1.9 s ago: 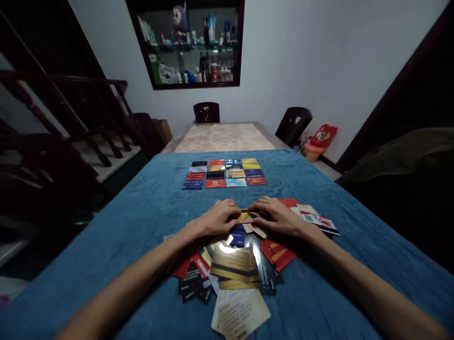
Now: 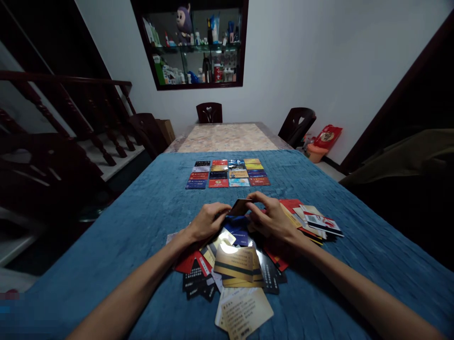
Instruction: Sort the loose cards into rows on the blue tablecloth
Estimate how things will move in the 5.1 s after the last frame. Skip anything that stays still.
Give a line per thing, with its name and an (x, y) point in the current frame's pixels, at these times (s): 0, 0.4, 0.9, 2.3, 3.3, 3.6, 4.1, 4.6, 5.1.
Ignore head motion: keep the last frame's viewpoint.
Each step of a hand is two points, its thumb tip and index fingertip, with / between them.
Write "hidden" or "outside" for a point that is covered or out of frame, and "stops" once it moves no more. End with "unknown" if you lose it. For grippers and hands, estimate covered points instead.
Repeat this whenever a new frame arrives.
yellow-gold card with pink emblem: (239, 208) (234, 207) (229, 210) (232, 206) (233, 202) (222, 198) (197, 193) stops
left hand: (226, 213)/(233, 213) (225, 209)/(228, 205) (221, 213)/(225, 212) (223, 210)/(224, 208) (224, 211)/(230, 193) (212, 207)/(219, 193) (191, 201)/(194, 195) (189, 199)/(192, 197) (187, 199)/(191, 197)
right hand: (249, 203)/(247, 205) (240, 204)/(234, 205) (233, 211)/(230, 210) (248, 211)/(236, 199) (243, 208)/(237, 196) (229, 208)/(225, 194) (203, 200)/(204, 191) (199, 201)/(202, 193) (201, 199)/(202, 196)

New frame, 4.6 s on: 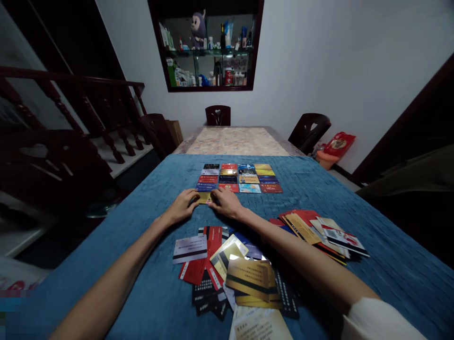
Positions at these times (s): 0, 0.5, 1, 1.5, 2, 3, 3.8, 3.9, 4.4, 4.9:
lavender card with black stripe: (190, 248) (190, 248) (190, 248) (190, 248) (189, 248) (196, 237) (219, 211) stops
left hand: (198, 202)/(201, 199) (197, 201)/(200, 200) (196, 201)/(200, 200) (195, 202)/(199, 200) (198, 204)/(201, 208) (204, 207)/(208, 211) (214, 221)/(220, 209) (212, 217)/(218, 210) (210, 210)/(215, 207) (207, 212)/(212, 203)
right hand: (209, 205)/(212, 197) (210, 203)/(211, 199) (210, 203)/(211, 199) (217, 207)/(212, 202) (197, 261)/(198, 240) (210, 231)/(199, 233) (228, 204)/(222, 203) (226, 202)/(224, 205) (226, 209)/(222, 207) (234, 206)/(225, 202)

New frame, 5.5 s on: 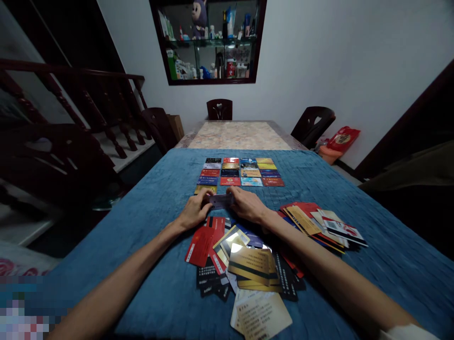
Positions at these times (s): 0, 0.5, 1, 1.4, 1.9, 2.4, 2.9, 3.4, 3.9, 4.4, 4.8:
lavender card with black stripe: (219, 201) (216, 195) (219, 194) (215, 182) (214, 165) stops
left hand: (211, 204)/(214, 197) (207, 198)/(207, 190) (209, 199)/(211, 186) (206, 189)/(212, 176) (206, 170)/(211, 166) (206, 168)/(210, 165) (206, 169)/(209, 168) (206, 169)/(209, 168) (206, 168)/(210, 166) (216, 190)/(221, 188) (227, 207)/(232, 208)
right hand: (233, 205)/(226, 195) (231, 201)/(224, 186) (230, 197)/(225, 185) (224, 190)/(221, 177) (221, 171)/(219, 164) (220, 168)/(218, 165) (219, 169)/(218, 167) (219, 169)/(218, 168) (223, 171)/(218, 168) (228, 188)/(223, 186) (237, 226)/(232, 228)

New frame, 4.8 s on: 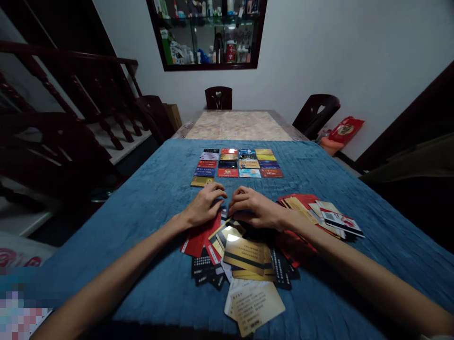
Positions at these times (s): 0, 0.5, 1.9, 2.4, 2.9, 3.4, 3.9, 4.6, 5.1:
bronze-gold card with black stripe: (244, 255) (239, 249) (235, 216) (234, 203) (232, 203) (230, 198) (228, 195) (229, 194) (232, 190)
left hand: (222, 199)/(228, 200) (219, 201)/(225, 203) (229, 219)/(232, 215) (222, 205)/(227, 208) (220, 204)/(226, 204) (218, 202)/(223, 203) (215, 194)/(220, 194) (217, 194)/(221, 192) (219, 197)/(224, 182)
right hand: (233, 218)/(227, 220) (238, 265)/(227, 236) (238, 226)/(237, 215) (244, 207)/(237, 208) (244, 205)/(238, 204) (245, 200)/(237, 191) (243, 200)/(235, 189) (245, 193)/(237, 186) (244, 195)/(239, 184)

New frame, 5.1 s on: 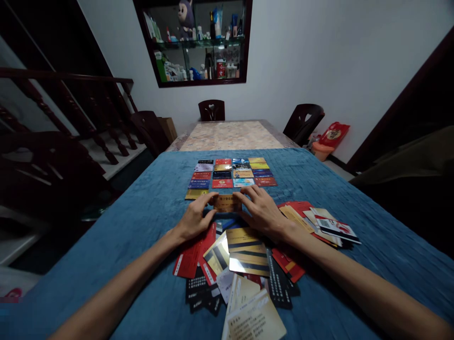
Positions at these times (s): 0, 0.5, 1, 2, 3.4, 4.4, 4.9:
bronze-gold card with black stripe: (227, 203) (229, 193) (225, 172) (223, 165) stops
blue card with black stripe: (226, 224) (226, 224) (226, 224) (226, 224) (226, 224) (226, 224) (239, 222)
left hand: (214, 210)/(219, 194) (217, 203)/(226, 187) (216, 179)/(222, 170) (216, 170)/(218, 169) (221, 182)/(224, 179) (233, 219)/(231, 215) (234, 221)/(230, 218)
right hand: (239, 207)/(233, 196) (240, 203)/(235, 192) (234, 179)/(231, 172) (231, 170)/(230, 169) (235, 180)/(231, 179) (244, 216)/(242, 212) (241, 222)/(237, 218)

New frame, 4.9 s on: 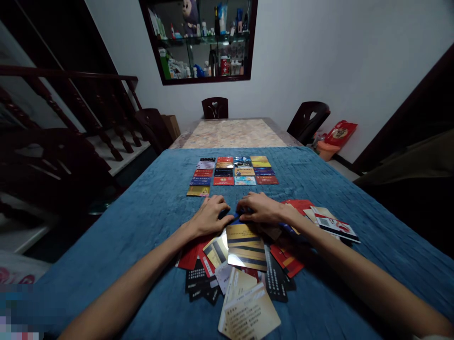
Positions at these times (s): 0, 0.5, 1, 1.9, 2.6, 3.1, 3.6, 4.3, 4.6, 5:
blue card with black stripe: (238, 218) (235, 216) (231, 211) (231, 210) (229, 205) (227, 202) (229, 199) (230, 194) (233, 198) (227, 199)
left hand: (233, 218)/(230, 214) (230, 212)/(231, 209) (228, 217)/(230, 204) (228, 216)/(229, 209) (222, 202)/(223, 207) (216, 203)/(222, 200) (217, 201)/(222, 199) (217, 201)/(222, 200) (214, 198)/(220, 195) (219, 203)/(226, 199)
right hand: (241, 219)/(237, 214) (239, 210)/(239, 207) (236, 204)/(236, 201) (237, 201)/(237, 204) (237, 205)/(233, 204) (243, 205)/(235, 204) unknown

